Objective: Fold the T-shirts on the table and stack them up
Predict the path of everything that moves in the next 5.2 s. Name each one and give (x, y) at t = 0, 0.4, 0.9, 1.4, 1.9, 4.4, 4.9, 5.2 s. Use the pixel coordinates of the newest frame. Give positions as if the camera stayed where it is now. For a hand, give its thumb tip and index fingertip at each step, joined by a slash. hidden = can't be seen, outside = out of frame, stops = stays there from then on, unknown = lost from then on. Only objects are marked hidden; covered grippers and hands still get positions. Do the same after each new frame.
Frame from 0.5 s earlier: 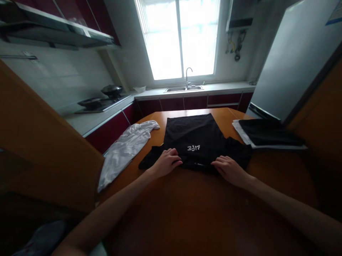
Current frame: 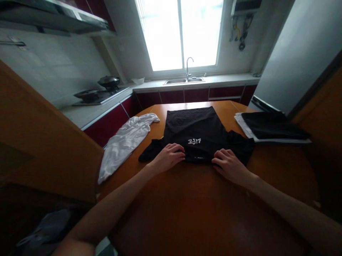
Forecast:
black T-shirt with white LIFE print: (194, 135) (194, 137) (194, 138) (194, 138) (193, 138) (195, 151) (195, 149) (195, 146)
left hand: (184, 159)/(185, 159) (183, 177)/(186, 176) (162, 143)/(165, 141) (154, 153)/(152, 151) (155, 150)/(156, 144) (171, 111)/(169, 109) (168, 107)/(164, 104) (171, 111)/(168, 108)
right hand: (214, 166)/(213, 166) (219, 171)/(221, 176) (216, 158)/(211, 148) (217, 157)/(213, 149) (216, 157)/(212, 153) (215, 107)/(217, 106) unknown

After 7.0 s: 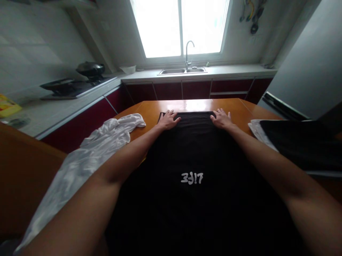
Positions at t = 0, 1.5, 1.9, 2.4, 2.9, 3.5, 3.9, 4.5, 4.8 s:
black T-shirt with white LIFE print: (192, 164) (192, 164) (194, 174) (194, 177) (194, 180) (194, 175) stops
left hand: (180, 118)/(177, 112) (187, 248)/(201, 216) outside outside/(189, 249) (174, 251)/outside (161, 184)/(160, 165) (162, 185)/(157, 165) (162, 133)/(166, 132) (161, 122)/(165, 120)
right hand: (210, 115)/(213, 112) (210, 229)/(201, 199) outside outside/(219, 254) (225, 253)/outside (232, 194)/(234, 172) (234, 192)/(241, 171) (222, 203)/(220, 180) (226, 206)/(222, 183)

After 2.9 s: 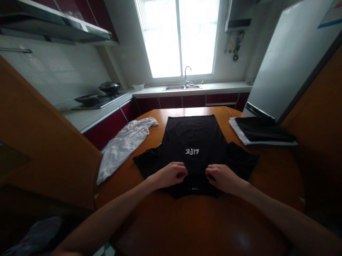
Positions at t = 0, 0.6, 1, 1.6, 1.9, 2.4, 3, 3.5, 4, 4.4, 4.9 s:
left hand: (182, 176)/(186, 179) (172, 154)/(170, 145) (173, 153)/(169, 145) (172, 126)/(174, 126) (169, 122)/(172, 121) (169, 115)/(171, 115) (169, 136)/(171, 132) (145, 152)/(142, 157) (149, 156)/(140, 165) (149, 152)/(148, 149) (159, 140)/(160, 141)
right hand: (209, 176)/(209, 180) (214, 154)/(216, 145) (216, 154)/(221, 145) (208, 158)/(208, 149) (210, 157)/(208, 148) (209, 159)/(205, 150) (222, 157)/(211, 147) (209, 161)/(202, 158) (176, 168)/(172, 170) (168, 175)/(164, 176) (169, 164)/(168, 167)

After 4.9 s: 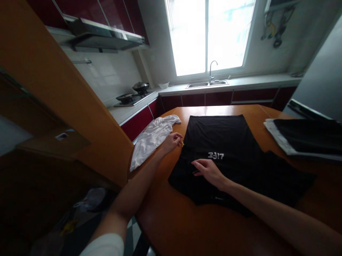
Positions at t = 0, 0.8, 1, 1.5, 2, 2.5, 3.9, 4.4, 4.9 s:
left hand: (182, 138)/(183, 139) (190, 145)/(192, 147) (194, 149)/(195, 149) (192, 148)/(193, 146) (197, 152)/(202, 146) (180, 140)/(185, 138) (196, 148)/(198, 148) (196, 148)/(199, 149) (197, 149)/(199, 143)
right hand: (192, 163)/(190, 165) (197, 173)/(192, 171) (196, 174)/(192, 173) (202, 170)/(197, 170) (189, 183)/(188, 168) (192, 172)/(190, 161) (191, 174)/(191, 171) (192, 174)/(190, 170) (192, 174)/(191, 173)

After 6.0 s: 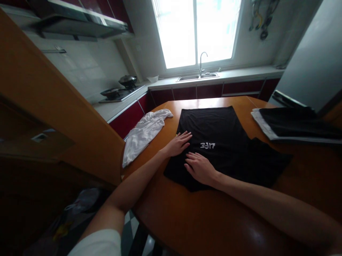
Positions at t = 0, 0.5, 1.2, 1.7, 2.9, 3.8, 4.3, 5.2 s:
left hand: (189, 144)/(194, 136) (192, 149)/(196, 139) (190, 146)/(195, 143) (188, 142)/(194, 141) (193, 149)/(196, 140) (193, 150)/(200, 144) (203, 188)/(203, 184) (197, 168)/(198, 171)
right hand: (185, 164)/(185, 164) (180, 175)/(177, 167) (194, 164)/(194, 166) (196, 163)/(195, 165) (190, 164)/(192, 166) (189, 163)/(190, 163) (225, 176)/(223, 178) (221, 168)/(221, 171)

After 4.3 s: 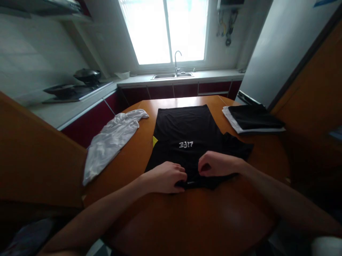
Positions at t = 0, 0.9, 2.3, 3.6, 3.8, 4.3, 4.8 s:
left hand: (183, 190)/(183, 186) (177, 170)/(178, 173) (186, 159)/(186, 146) (186, 161)/(188, 148) (185, 160)/(188, 148) (183, 162)/(188, 153) (182, 162)/(185, 156)
right hand: (203, 174)/(201, 176) (200, 166)/(200, 168) (189, 155)/(190, 144) (189, 161)/(187, 147) (189, 163)/(187, 148) (189, 169)/(185, 152) (189, 169)/(184, 154)

